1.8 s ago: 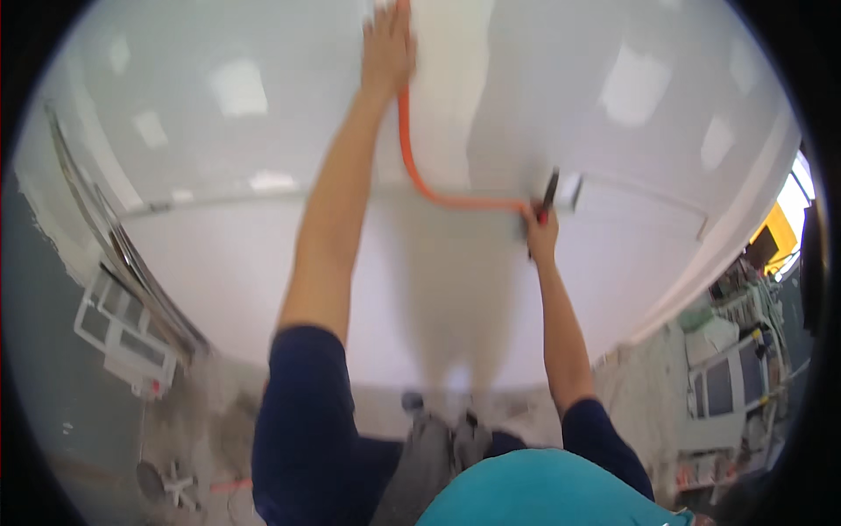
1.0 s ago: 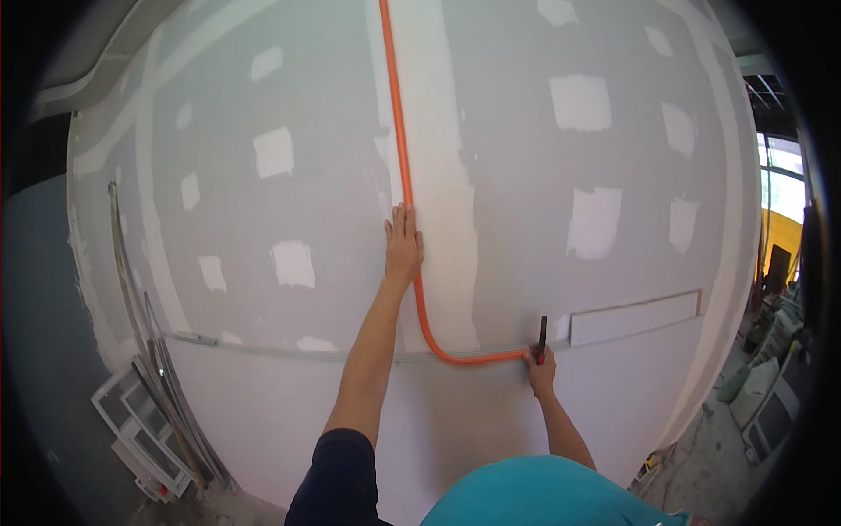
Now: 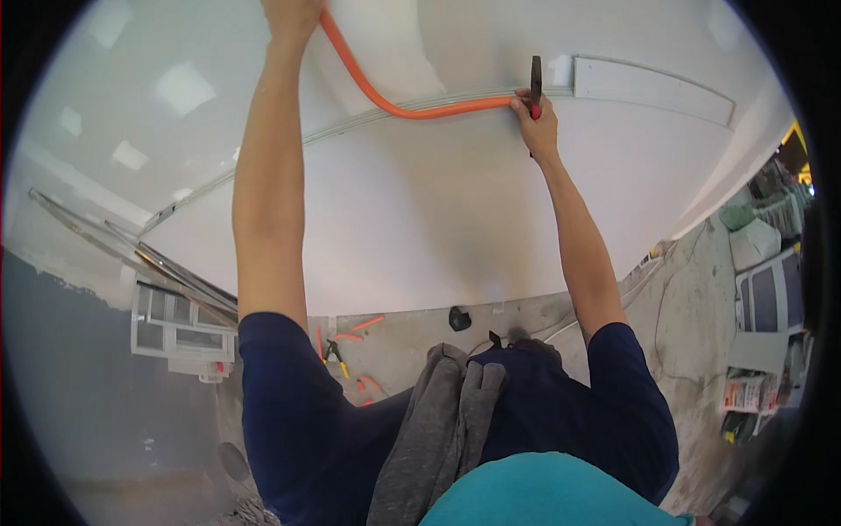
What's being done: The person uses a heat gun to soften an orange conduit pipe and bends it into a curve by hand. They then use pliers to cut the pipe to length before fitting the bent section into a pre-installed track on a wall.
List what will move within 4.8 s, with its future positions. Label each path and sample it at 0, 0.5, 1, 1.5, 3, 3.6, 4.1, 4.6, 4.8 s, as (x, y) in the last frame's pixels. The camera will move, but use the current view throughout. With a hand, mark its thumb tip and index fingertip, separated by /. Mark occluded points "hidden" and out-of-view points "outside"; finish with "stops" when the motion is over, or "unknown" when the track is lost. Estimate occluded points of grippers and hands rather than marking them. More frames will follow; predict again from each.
bent orange conduit pipe: (326, 21) (262, 139) (284, 393) outside hidden hidden hidden hidden hidden
black pliers: (535, 95) (505, 195) (431, 307) (441, 491) (542, 498) (548, 492) (511, 518) (491, 522) (495, 523)
left hand: outside (196, 55)/(208, 56) (116, 376)/(167, 351) unknown
right hand: (521, 99)/(525, 91) (482, 197)/(487, 197) (418, 329)/(418, 330) (450, 517)/(432, 509) (555, 511)/(542, 514) (564, 503)/(556, 504) outside outside outside

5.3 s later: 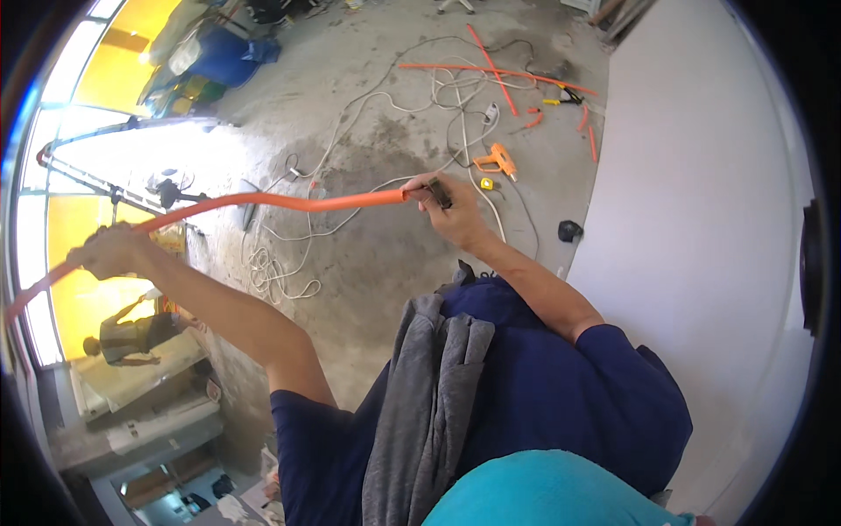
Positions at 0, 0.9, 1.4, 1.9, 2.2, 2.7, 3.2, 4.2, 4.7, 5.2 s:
bent orange conduit pipe: (125, 237) (179, 200) (158, 224) (149, 289) (170, 326) (170, 306) (179, 234) (128, 206) (107, 242) (107, 274)
black pliers: (439, 195) (496, 243) (488, 211) (488, 191) (477, 197) (466, 175) (423, 160) (337, 113) (237, 131) (174, 199)
left hand: (75, 249)/(95, 227) (165, 191)/(193, 189) (174, 208)/(202, 205) (200, 256)/(226, 245) (204, 279)/(228, 262) (196, 276)/(220, 269) (192, 224)/(210, 223) (136, 197)/(146, 193) (112, 238)/(120, 233) (116, 270)/(121, 269)
right hand: (422, 193)/(414, 185) (473, 240)/(477, 230) (472, 213)/(475, 218) (471, 198)/(477, 205) (458, 205)/(464, 214) (447, 179)/(451, 180) (411, 163)/(409, 161) (330, 106)/(326, 111) (234, 138)/(238, 137) (174, 205)/(176, 205)

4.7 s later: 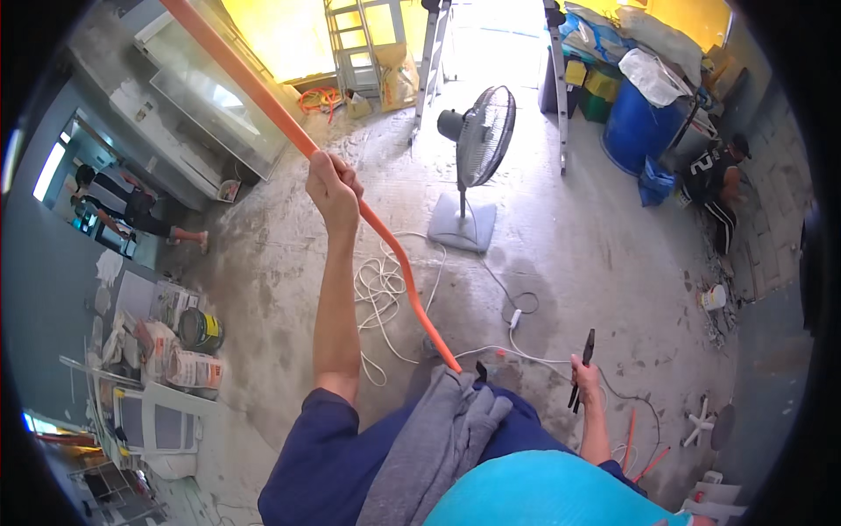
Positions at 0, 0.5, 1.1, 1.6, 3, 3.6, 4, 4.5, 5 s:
bent orange conduit pipe: (296, 134) (258, 91) outside outside outside (392, 6) (370, 10) (330, 24) (303, 28)
black pliers: (585, 362) (463, 230) (387, 106) (366, 60) (414, 2) (385, 3) (362, 9) (321, 24) (299, 27)
tall aluminium folding ladder: (493, 39) (493, 39) (493, 39) (493, 39) (466, 20) (472, 57) (487, 48) (495, 35) (493, 34)
left hand: (314, 150)/(342, 168) (272, 121)/(279, 134) (321, 84)/(324, 95) (334, 51)/(337, 59) (435, 10)/(438, 16) (426, 51)/(436, 55) (426, 63)/(440, 62) (432, 69)/(440, 70) (433, 66)/(439, 68)
right hand: (573, 354)/(574, 365) (450, 231)/(452, 238) (375, 114)/(378, 120) (355, 64)/(354, 70) (414, 2)/(416, 4) (395, 2)/(397, 5) (371, 9)/(375, 11) (322, 18)/(323, 20) (307, 28)/(307, 31)

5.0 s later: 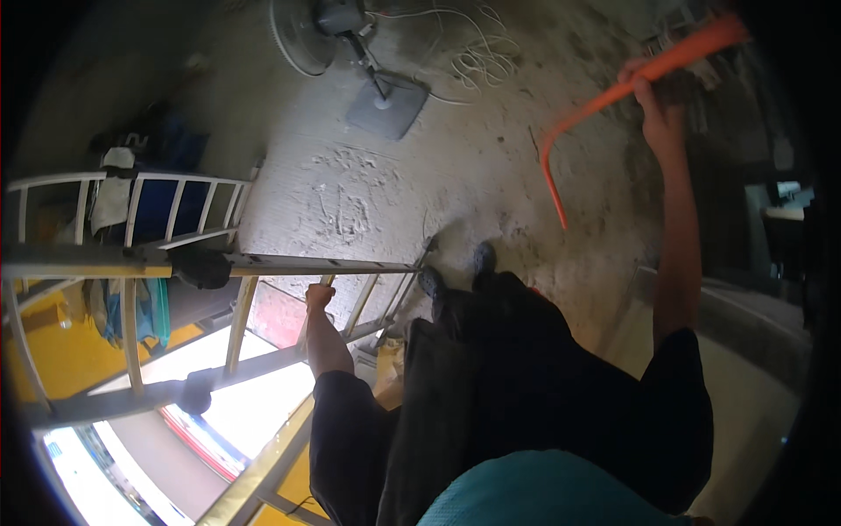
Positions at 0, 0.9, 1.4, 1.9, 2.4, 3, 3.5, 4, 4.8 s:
bent orange conduit pipe: (650, 71) (633, 111) hidden hidden hidden (658, 204) (632, 145) (646, 158) (625, 154)
black pliers: (670, 87) (599, 125) (570, 142) (568, 149) (578, 209) (618, 289) (634, 244) (648, 210) (636, 192)
tall aluminium folding ladder: (210, 329) (168, 323) (42, 271) (40, 273) (52, 237) (234, 289) (242, 297) (288, 291) (387, 294)
yellow sack: (389, 368) (389, 368) (389, 368) (389, 368) (389, 368) (389, 368) (389, 368) (389, 368) (406, 420)
left hand: (334, 288)/(327, 287) (325, 283)/(318, 282) (316, 260)/(303, 253) (260, 261)/(252, 254) (315, 286)/(301, 282) (320, 298)/(316, 296) (342, 294)/(337, 294) (385, 286)/(377, 288) (424, 396)/(407, 399)
right hand: (639, 75)/(630, 67) (610, 162)/(604, 161) (570, 141)/(566, 143) (565, 159)/(559, 152) (566, 225)/(565, 216) (605, 277)/(604, 271) (629, 239)/(627, 227) (633, 207)/(631, 200) (620, 192)/(616, 187)

